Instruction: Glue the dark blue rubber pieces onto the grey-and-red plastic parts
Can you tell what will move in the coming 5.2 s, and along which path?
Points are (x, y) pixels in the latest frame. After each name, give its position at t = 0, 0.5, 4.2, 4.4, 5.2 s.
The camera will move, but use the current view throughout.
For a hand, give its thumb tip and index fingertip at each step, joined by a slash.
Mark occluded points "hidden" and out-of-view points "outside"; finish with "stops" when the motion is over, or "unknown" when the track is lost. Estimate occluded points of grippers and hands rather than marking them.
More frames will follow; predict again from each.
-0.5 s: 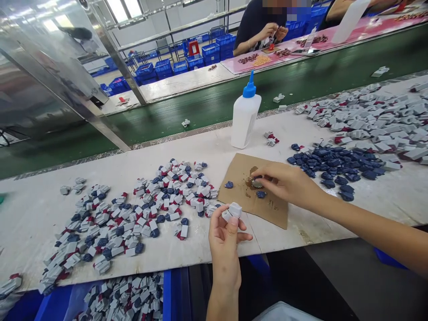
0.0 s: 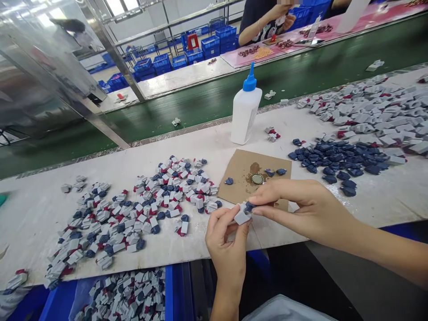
dark blue rubber piece: hidden hidden hidden (349, 187) (272, 184)
left hand: (247, 220)/(242, 205) (229, 223)/(237, 215) (194, 206)/(184, 193) (181, 204)/(169, 191) (211, 213)/(203, 200)
right hand: (255, 208)/(250, 208) (251, 221)/(256, 211) unknown

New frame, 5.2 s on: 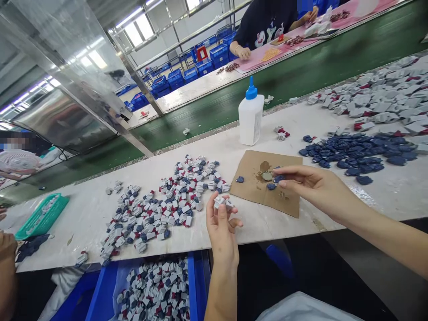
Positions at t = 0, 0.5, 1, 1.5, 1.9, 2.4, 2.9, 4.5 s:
grey-and-red plastic part: (222, 203) (228, 201) (242, 198) (242, 205) (241, 212) (237, 216) (240, 229) (234, 225)
dark blue rubber piece: (278, 178) (265, 175) (255, 185) (250, 198) (243, 200) (245, 204) (247, 214) (242, 218)
left hand: (223, 202)/(216, 194) (238, 202)/(232, 202) (249, 200)/(244, 199) (251, 206)/(245, 205) (247, 212)/(241, 207) (247, 212)/(239, 210) (247, 224)/(238, 219) (240, 226)/(233, 223)
right hand: (277, 181)/(272, 173) (270, 171)/(259, 171) (259, 184)/(252, 181) (256, 197)/(247, 197) (254, 204)/(243, 209) (255, 203)/(247, 209) (260, 218)/(247, 221) (255, 219)/(249, 228)

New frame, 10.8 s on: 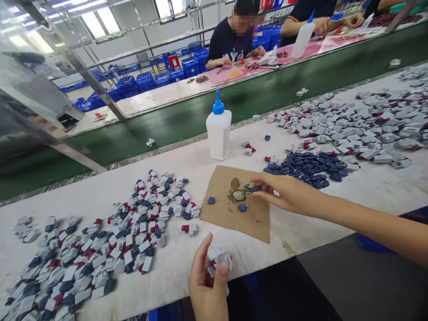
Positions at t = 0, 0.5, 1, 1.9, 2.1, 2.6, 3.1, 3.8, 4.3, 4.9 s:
grey-and-red plastic part: (218, 253) (209, 248) (213, 252) hidden hidden hidden hidden hidden hidden hidden
dark blue rubber piece: (253, 188) (233, 199) (223, 245) hidden hidden hidden hidden hidden hidden hidden
grey-and-red plastic part: (213, 275) (213, 288) (208, 287) (159, 308) outside outside outside (220, 231) (205, 249) (204, 245)
dark blue rubber piece: hidden hidden hidden hidden hidden hidden hidden (310, 190) (254, 199) (241, 191)
bunch of grey, red and blue assembled parts: (137, 234) (137, 234) (137, 234) (137, 234) (142, 232) (98, 282) outside hidden hidden hidden
left hand: (223, 254)/(211, 242) (209, 252)/(205, 240) (215, 257)/(206, 244) (171, 265)/(155, 259) (190, 232)/(186, 218) (130, 274)/(126, 264) outside (217, 234)/(215, 220) (206, 250)/(201, 237) (197, 245)/(198, 242)
right hand: (258, 190)/(249, 186) (235, 203)/(231, 201) (224, 249)/(226, 248) (160, 233)/(161, 225) (166, 203)/(173, 176) (116, 244)/(125, 215) outside/(100, 280) (326, 193)/(315, 190) (253, 205)/(244, 202) (243, 193)/(235, 192)

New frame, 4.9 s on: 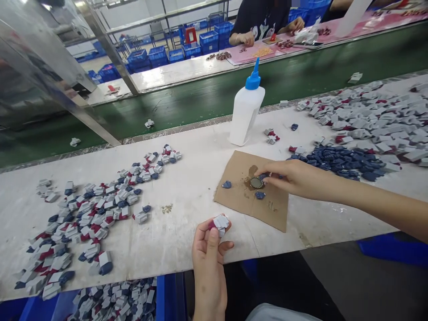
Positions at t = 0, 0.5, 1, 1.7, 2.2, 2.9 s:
grey-and-red plastic part: (220, 224) (211, 231) (210, 229) (218, 224) (229, 231) (223, 253)
dark blue rubber piece: (262, 177) (251, 177) (258, 176) (253, 182) (242, 219) (231, 238)
left hand: (214, 223)/(213, 221) (212, 229)/(211, 224) (208, 234)/(205, 227) (221, 226)/(212, 226) (239, 234)/(226, 233) (228, 250)/(221, 249)
right hand: (265, 179)/(254, 178) (262, 183)/(252, 177) (263, 175)/(258, 177) (262, 179)/(249, 182) (249, 219)/(238, 219) (247, 252)/(230, 254)

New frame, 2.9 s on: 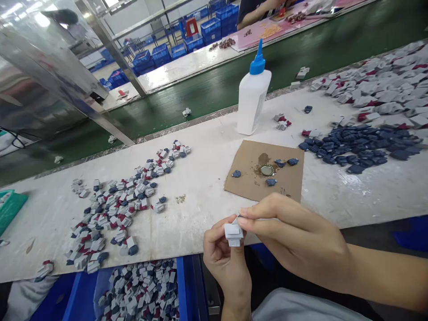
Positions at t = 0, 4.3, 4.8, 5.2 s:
grey-and-red plastic part: hidden (173, 120) (192, 156) (220, 206)
left hand: (239, 231)/(232, 230) (171, 110)/(184, 127) unknown

